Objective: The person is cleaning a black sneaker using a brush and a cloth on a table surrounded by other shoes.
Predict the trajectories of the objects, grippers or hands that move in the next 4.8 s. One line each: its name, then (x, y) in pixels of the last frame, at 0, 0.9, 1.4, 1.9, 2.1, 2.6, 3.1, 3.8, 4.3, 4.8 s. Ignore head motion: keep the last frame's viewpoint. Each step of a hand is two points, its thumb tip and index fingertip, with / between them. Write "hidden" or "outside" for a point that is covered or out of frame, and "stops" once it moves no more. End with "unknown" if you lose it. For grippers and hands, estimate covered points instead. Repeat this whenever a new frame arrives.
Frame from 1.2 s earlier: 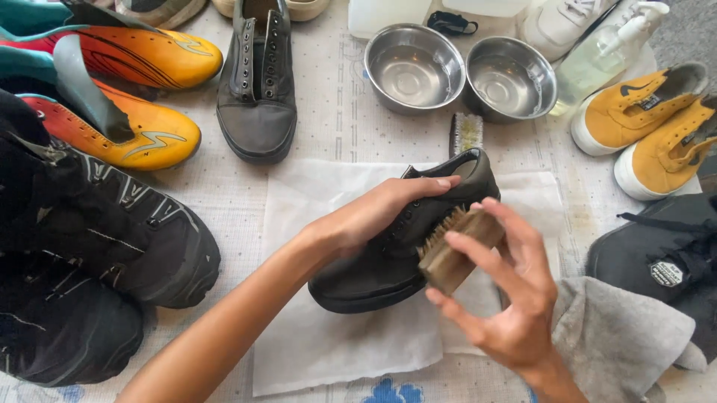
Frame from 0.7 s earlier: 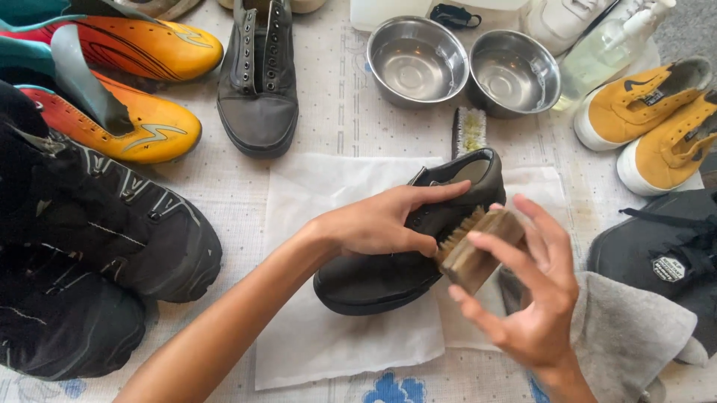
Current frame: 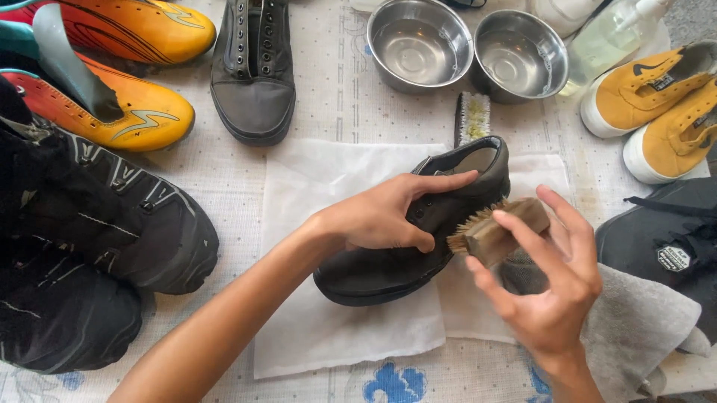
black laceless sneaker: (412, 229) (415, 230) (414, 229) (420, 228) (420, 232) (422, 233) (429, 234) stops
wooden shoe brush: (501, 231) (496, 230) (478, 251) (433, 275) (460, 264) (471, 278) (442, 287) (440, 286) (498, 299) (463, 272)
left hand: (431, 248)/(479, 174) (463, 177)/(473, 173) (454, 195)/(474, 169) (447, 188)/(475, 175) (445, 184)/(476, 175) (441, 178)/(475, 173) (442, 182)/(475, 174) (443, 186)/(482, 178) (439, 183)/(475, 170) (438, 180)/(474, 167)
right hand: (470, 267)/(495, 224) (451, 265)/(485, 224) (435, 285)/(466, 244) (399, 286)/(435, 257) (415, 271)/(462, 246) (422, 280)/(468, 263) (402, 292)/(451, 273) (394, 284)/(441, 276) (441, 289)/(490, 280) (421, 293)/(469, 266)

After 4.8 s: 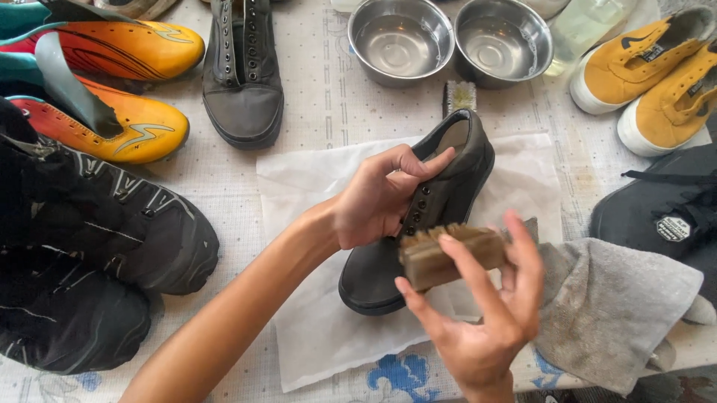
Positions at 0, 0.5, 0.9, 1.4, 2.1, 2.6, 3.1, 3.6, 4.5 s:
black laceless sneaker: (421, 217) (413, 218) (403, 213) (392, 212) (394, 214) (389, 212) stops
wooden shoe brush: (451, 254) (483, 212) (497, 165) (432, 208) (444, 207) (426, 219) (445, 184) (470, 173) (488, 150)
left hand: (421, 167)/(460, 154) (405, 158)/(452, 153) (388, 151)/(438, 147) (373, 155)/(409, 134) (378, 157)/(413, 138) (395, 189)/(417, 134) (391, 182)/(409, 131) (390, 180)/(404, 130) (383, 177)/(392, 127)
right hand: (413, 278)/(456, 247) (457, 248)/(481, 204) (460, 202)/(479, 154) (418, 243)/(423, 189) (405, 251)/(420, 200) (387, 253)/(412, 202) (422, 220)/(440, 172) (432, 193)/(466, 150) (450, 174)/(480, 132)

